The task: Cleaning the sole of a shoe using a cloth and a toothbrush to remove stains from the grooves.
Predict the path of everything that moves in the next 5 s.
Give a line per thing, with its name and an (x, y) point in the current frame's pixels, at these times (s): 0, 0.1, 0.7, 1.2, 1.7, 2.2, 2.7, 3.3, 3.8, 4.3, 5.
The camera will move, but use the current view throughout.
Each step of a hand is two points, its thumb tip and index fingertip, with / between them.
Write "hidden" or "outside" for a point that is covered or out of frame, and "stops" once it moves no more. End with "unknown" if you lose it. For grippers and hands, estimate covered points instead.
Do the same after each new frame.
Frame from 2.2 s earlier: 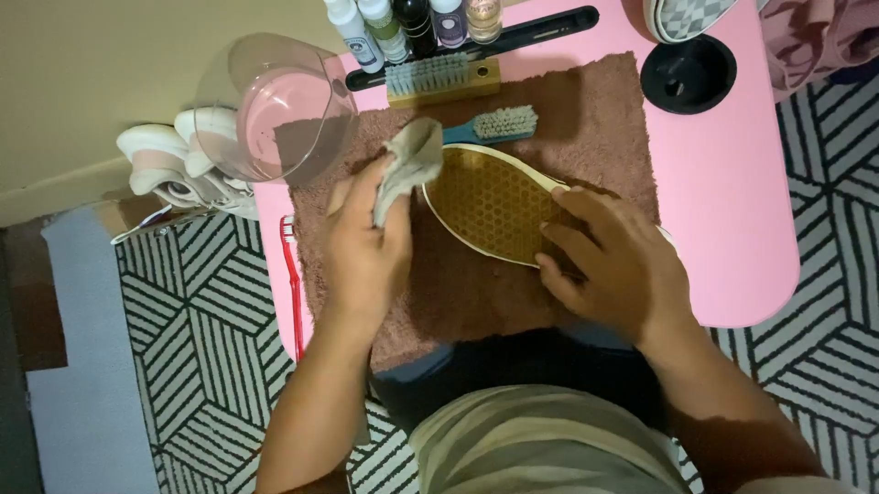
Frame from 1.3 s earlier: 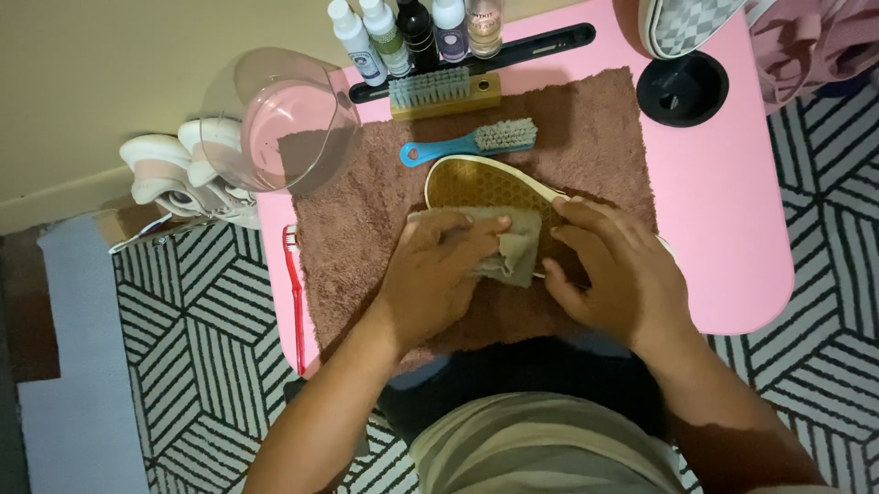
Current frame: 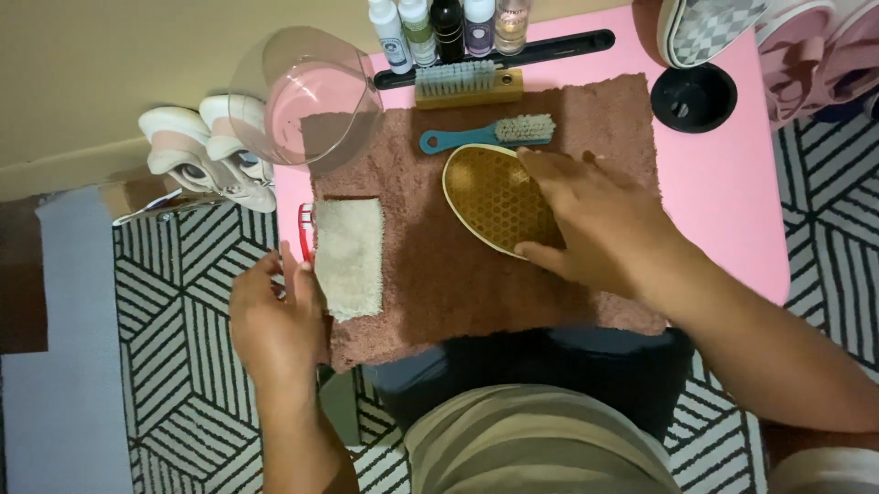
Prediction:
sneaker with brown gum sole: (543, 220) (540, 221) (560, 229) (546, 204) (542, 202) (521, 208) (506, 205) stops
red toothbrush: (306, 252) (305, 253) (254, 255) (375, 249) (387, 204) (374, 175) (381, 175) (409, 231) (489, 243) (487, 236) (490, 234)
left hand: (302, 268)/(273, 258) (308, 273)/(284, 264) (264, 284)/(263, 276) (392, 269)/(395, 237) (422, 218)/(400, 201) (411, 188)/(391, 164) (413, 193)/(388, 174) (407, 261)/(404, 226) (465, 277)/(479, 254) (464, 272)/(478, 245) (469, 273)/(481, 246)
right hand: (514, 254)/(533, 177) (507, 248)/(510, 148) (503, 199)/(501, 161) (626, 197)/(615, 128) (613, 240)/(621, 190) (584, 262)/(623, 195) (531, 259)/(568, 192) (533, 259)/(561, 207) (536, 256)/(555, 212) stops

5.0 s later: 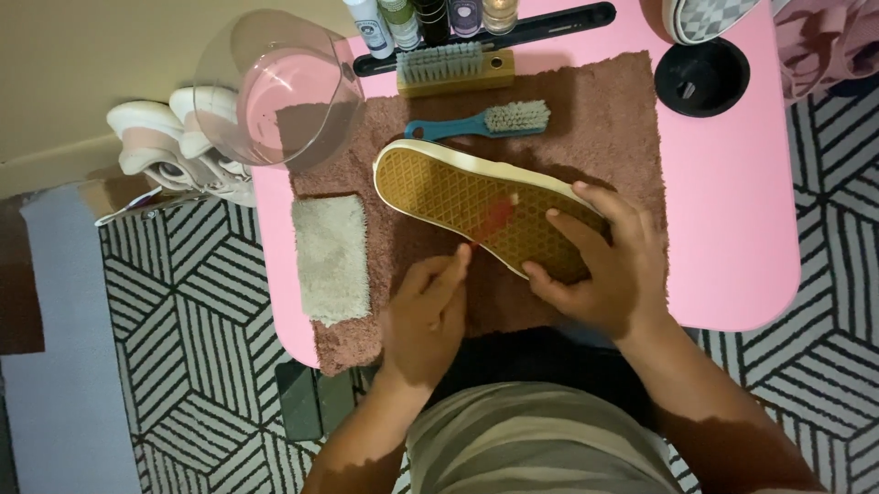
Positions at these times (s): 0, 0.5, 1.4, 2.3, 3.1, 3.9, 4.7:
red toothbrush: (478, 239) (467, 226) (490, 239) (471, 246) (466, 244) (478, 254) (476, 261)
left hand: (457, 280)/(469, 252) (449, 266)/(459, 237) (471, 278)/(484, 252) (454, 280)/(464, 260) (446, 281)/(456, 259) (458, 284)/(468, 270) (449, 292)/(463, 275)

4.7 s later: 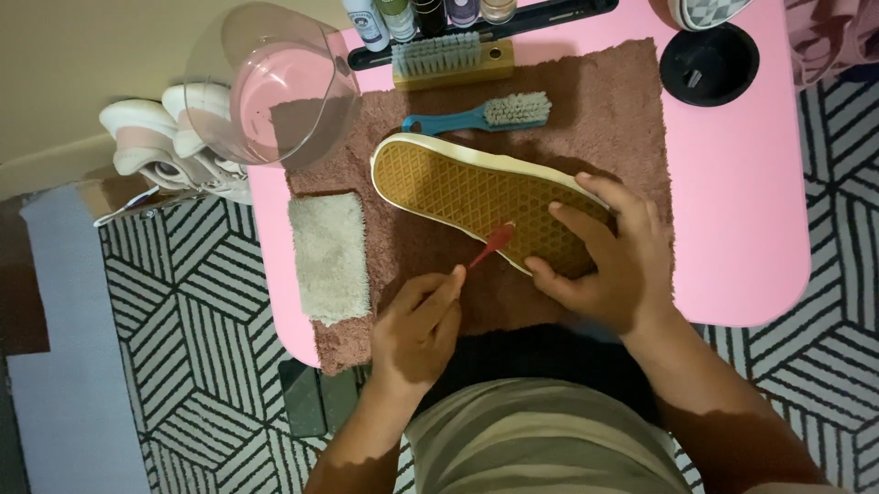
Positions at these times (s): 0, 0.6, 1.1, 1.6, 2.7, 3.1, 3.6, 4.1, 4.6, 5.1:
red toothbrush: (477, 259) (459, 253) (472, 272) (453, 262) (453, 260) (448, 257) (443, 256) (464, 260) (448, 245) (465, 250)
left hand: (449, 291)/(463, 273) (445, 288)/(450, 268) (446, 295)/(458, 280) (432, 293)/(439, 274) (433, 291)/(442, 274) (429, 292)/(433, 269) (429, 287)/(434, 269) (446, 288)/(453, 271) (434, 278)/(439, 257) (447, 282)/(455, 268)

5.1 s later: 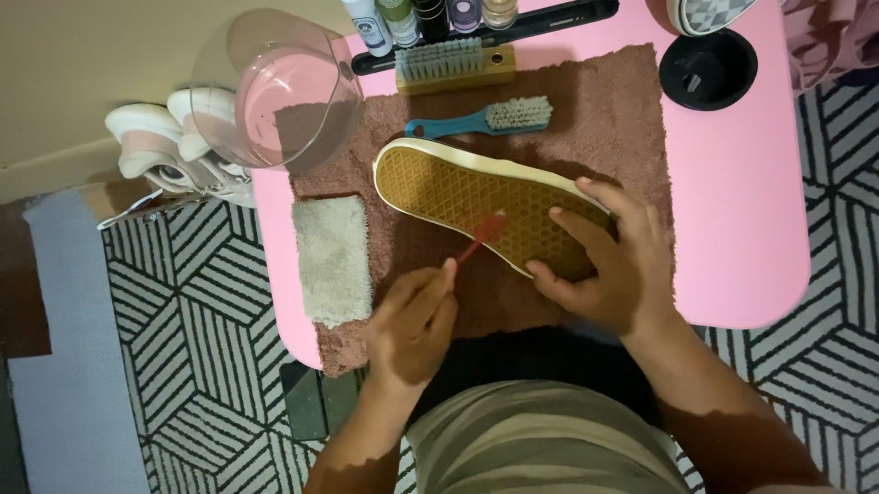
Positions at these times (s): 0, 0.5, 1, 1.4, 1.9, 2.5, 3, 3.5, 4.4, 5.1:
red toothbrush: (467, 252) (462, 242) (469, 239) (477, 242) (480, 238) (460, 224) (473, 230) (475, 242) (454, 244) (461, 251)
left hand: (449, 285)/(458, 271) (445, 277)/(450, 256) (452, 276)/(460, 256) (457, 279)/(468, 255) (463, 277)/(473, 255) (446, 263)/(451, 238) (455, 269)/(465, 244) (455, 276)/(465, 257) (440, 279)/(442, 258) (443, 284)/(448, 264)

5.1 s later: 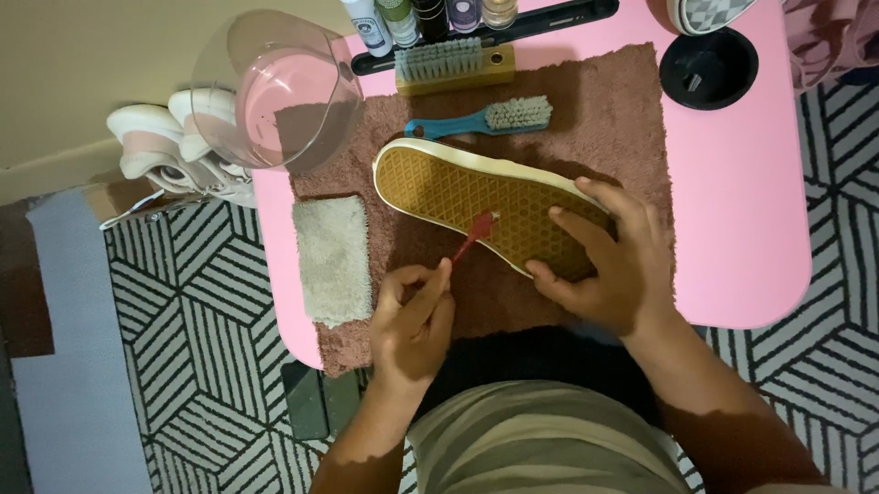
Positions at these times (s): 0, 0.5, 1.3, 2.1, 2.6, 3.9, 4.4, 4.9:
red toothbrush: (460, 252) (452, 252) (439, 255) (445, 265) (459, 273) (458, 257) (472, 264) (467, 258)
left hand: (443, 285)/(448, 265) (437, 285)/(440, 267) (424, 291)/(428, 270) (428, 295)/(434, 277) (438, 302)/(445, 281) (437, 285)/(441, 266) (450, 287)/(460, 269) (444, 287)/(453, 269)

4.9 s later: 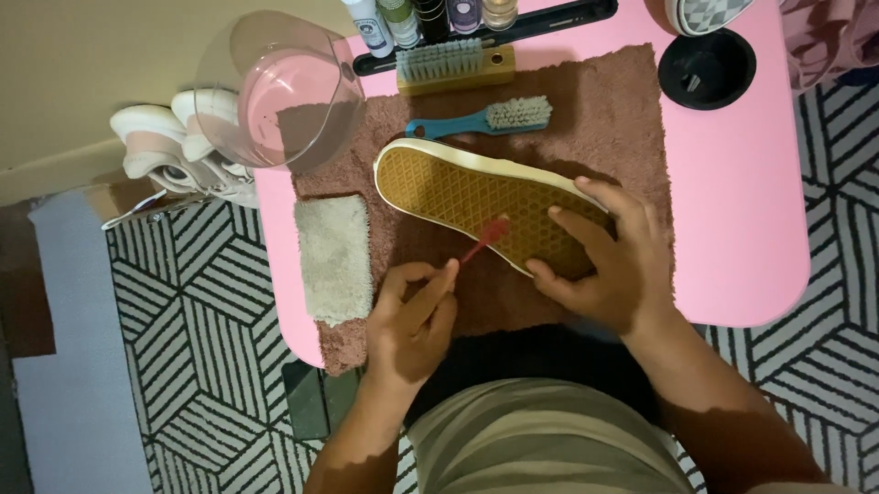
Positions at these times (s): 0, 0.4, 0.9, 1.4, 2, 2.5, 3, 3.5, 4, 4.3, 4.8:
red toothbrush: (468, 255) (470, 249) (473, 245) (478, 245) (461, 230) (473, 235) (460, 219) (472, 220) (487, 224) (491, 225) (469, 222)
left hand: (445, 284)/(454, 266) (446, 280)/(455, 262) (452, 278)/(462, 258) (452, 276)/(466, 254) (443, 264)/(450, 241) (452, 264)/(457, 241) (441, 258)/(448, 231) (453, 258)/(463, 234) (459, 258)/(469, 234) (464, 261)/(477, 237) (445, 260)/(452, 235)

